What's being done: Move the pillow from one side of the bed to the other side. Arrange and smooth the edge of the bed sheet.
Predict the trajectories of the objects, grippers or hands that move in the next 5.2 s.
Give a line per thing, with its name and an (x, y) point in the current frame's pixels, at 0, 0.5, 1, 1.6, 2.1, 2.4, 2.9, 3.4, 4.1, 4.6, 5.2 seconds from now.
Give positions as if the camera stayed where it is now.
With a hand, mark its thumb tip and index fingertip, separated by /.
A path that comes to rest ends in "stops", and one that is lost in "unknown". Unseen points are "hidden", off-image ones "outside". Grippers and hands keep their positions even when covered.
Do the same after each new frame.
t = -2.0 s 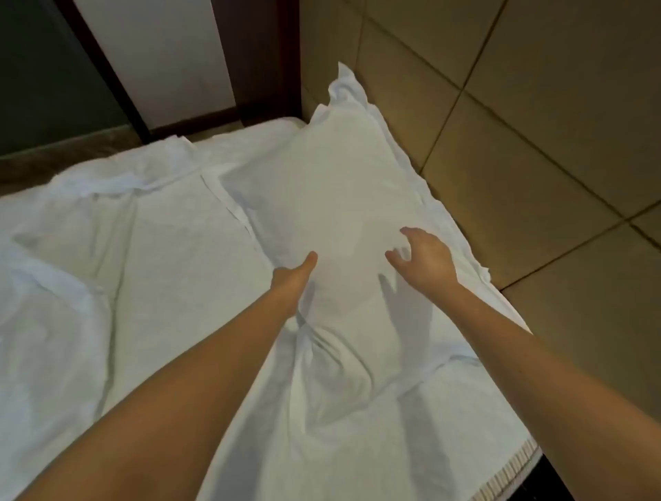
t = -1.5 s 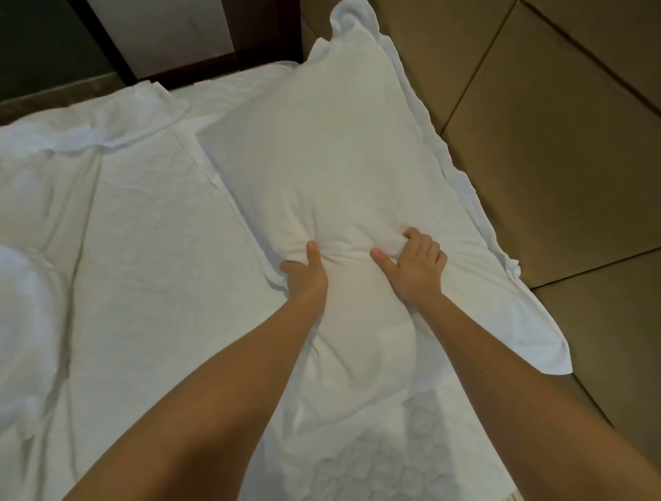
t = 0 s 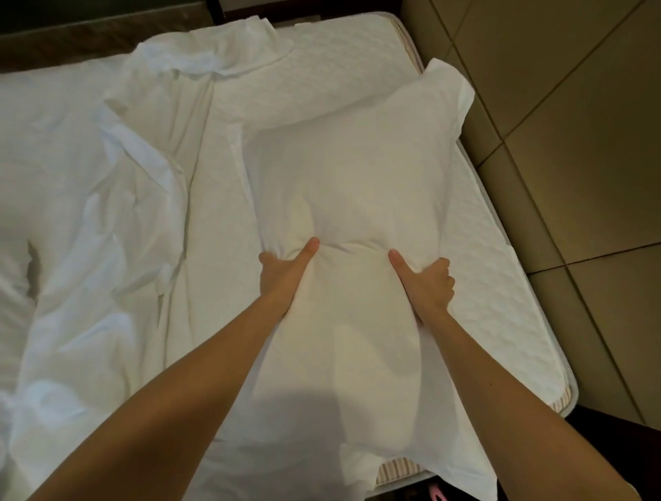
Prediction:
white pillow: (353, 289) (334, 322) (210, 390) outside outside outside outside outside outside outside hidden
left hand: (317, 239)/(275, 252) (280, 266)/(240, 259) outside unknown
right hand: (391, 251)/(429, 264) (381, 275)/(417, 278) (152, 414)/(253, 352) unknown

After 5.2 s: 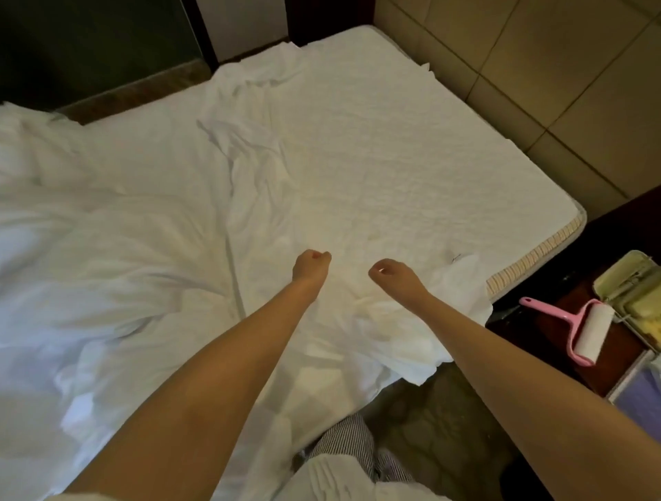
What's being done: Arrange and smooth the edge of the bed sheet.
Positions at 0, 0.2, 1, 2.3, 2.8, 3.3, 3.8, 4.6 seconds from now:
white bed sheet: (253, 227) (253, 227) (351, 192) (408, 180) (421, 188) (440, 218) (434, 232) (467, 254)
pink lint roller: (578, 325) (578, 325) (578, 325) (578, 325) (578, 325) (591, 322) (593, 332) (585, 333)
left hand: (325, 255)/(327, 262) (322, 256)/(288, 271) (457, 194)/(450, 193) (599, 156)/(541, 193) (522, 157)/(509, 171) (581, 257)/(535, 239) (540, 252)/(526, 248) (525, 205)/(521, 168)
right hand: (369, 270)/(371, 271) (342, 271)/(345, 268) (489, 192)/(497, 202) (578, 178)/(566, 181) (583, 228)/(572, 231) (542, 300)/(534, 297) (554, 316)/(545, 309) (553, 210)/(577, 196)

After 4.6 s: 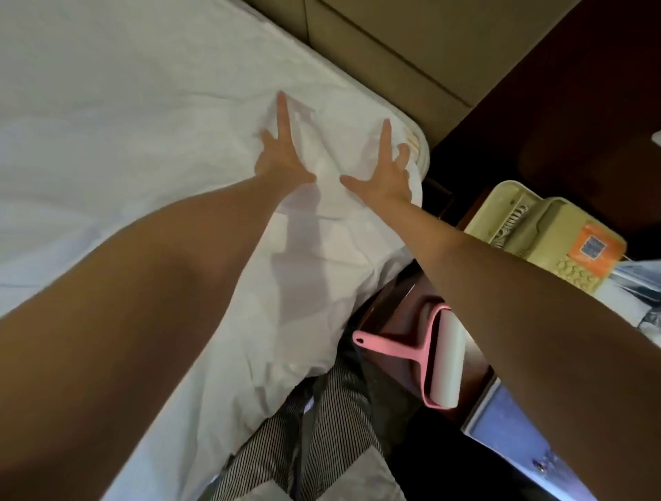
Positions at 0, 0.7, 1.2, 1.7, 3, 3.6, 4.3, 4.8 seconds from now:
white bed sheet: (268, 269) (250, 240) (219, 223) (220, 195) (292, 198) (301, 207) (302, 200) (323, 220)
left hand: (310, 171)/(276, 101) (265, 126)/(265, 92) (200, 94)/(199, 89) (253, 64)/(261, 16) (334, 60)/(330, 52) (352, 95)/(358, 69) (381, 98)/(383, 104) (400, 120)/(400, 108)
right hand: (347, 175)/(386, 125) (364, 139)/(367, 80) (287, 172)/(321, 106) (401, 100)/(407, 90) (375, 146)/(411, 130) (403, 145)/(403, 131) (393, 141)/(398, 125) (397, 134)/(407, 116)

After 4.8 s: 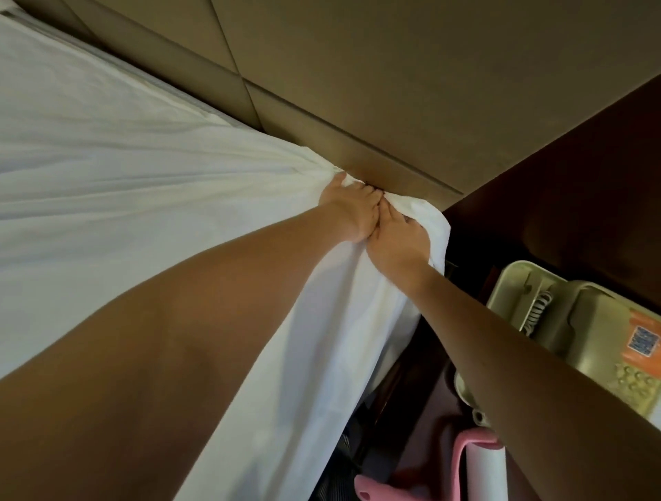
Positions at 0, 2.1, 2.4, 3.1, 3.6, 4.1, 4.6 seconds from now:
white bed sheet: (299, 331) (79, 202) (118, 205) (179, 225) (204, 252) (230, 300) (234, 315)
left hand: (378, 204)/(376, 187) outside (119, 53)/(96, 15) (209, 104)/(210, 109) (253, 133)/(256, 137) (303, 176)/(310, 150) (329, 194)/(334, 173)
right hand: (376, 219)/(385, 196) (129, 124)/(147, 91) (158, 123)/(178, 93) (217, 125)/(223, 117) (257, 165)/(267, 166) (304, 190)/(316, 175) (335, 204)/(352, 194)

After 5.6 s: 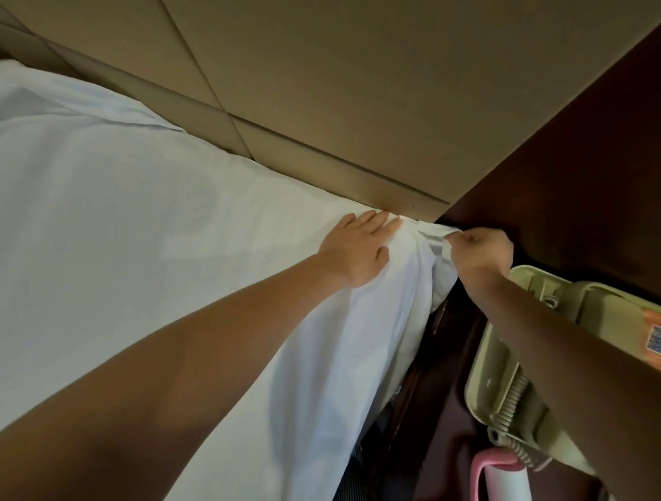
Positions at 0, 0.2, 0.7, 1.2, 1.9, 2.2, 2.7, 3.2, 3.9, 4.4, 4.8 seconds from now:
white bed sheet: (217, 269) (229, 260) (217, 256) (214, 291) (175, 340) (132, 337) (124, 286) (99, 237) (22, 224) (10, 183) (48, 206)
left hand: (385, 241)/(398, 211) (401, 240)/(399, 212) (392, 241)/(398, 217) (368, 270)/(382, 237) (357, 319)/(374, 284) (314, 294)/(328, 259) (138, 165)/(126, 142) (128, 129)/(116, 101) (6, 113)/outside unknown
right hand: (458, 235)/(459, 253) (436, 250)/(444, 238) (397, 245)/(404, 227) (397, 298)/(385, 312) (357, 372)/(361, 381) (365, 311)/(379, 321) (168, 191)/(172, 157) (116, 140)/(142, 129) (78, 155)/(103, 115) (40, 117)/(90, 105) (64, 110)/(97, 113)

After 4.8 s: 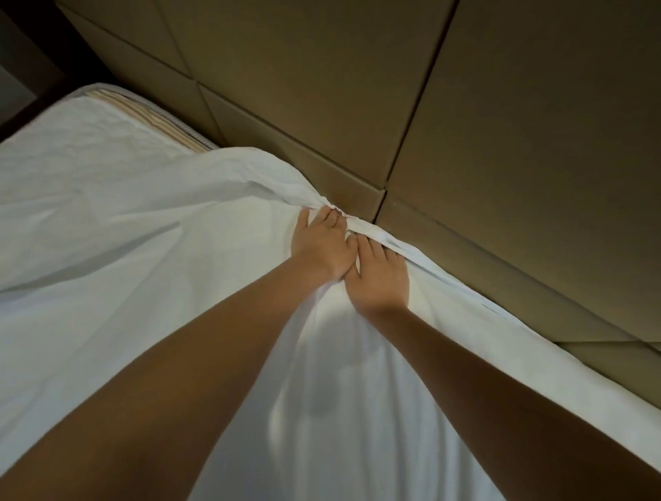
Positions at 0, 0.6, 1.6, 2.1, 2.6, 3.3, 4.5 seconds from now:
white bed sheet: (289, 351) (309, 358) (340, 403) (191, 349) (169, 278) (135, 235) (143, 265)
left hand: (350, 228)/(341, 207) (376, 245)/(363, 241) (429, 272)/(433, 273) (146, 224)/(136, 200) (165, 102)/(142, 78) (269, 170)/(252, 170) (128, 138)/(86, 151)
right hand: (350, 254)/(353, 244) (383, 270)/(388, 259) (458, 295)/(475, 295) (230, 266)/(245, 220) (217, 210)/(237, 174) (250, 208)/(272, 201) (165, 185)/(168, 156)

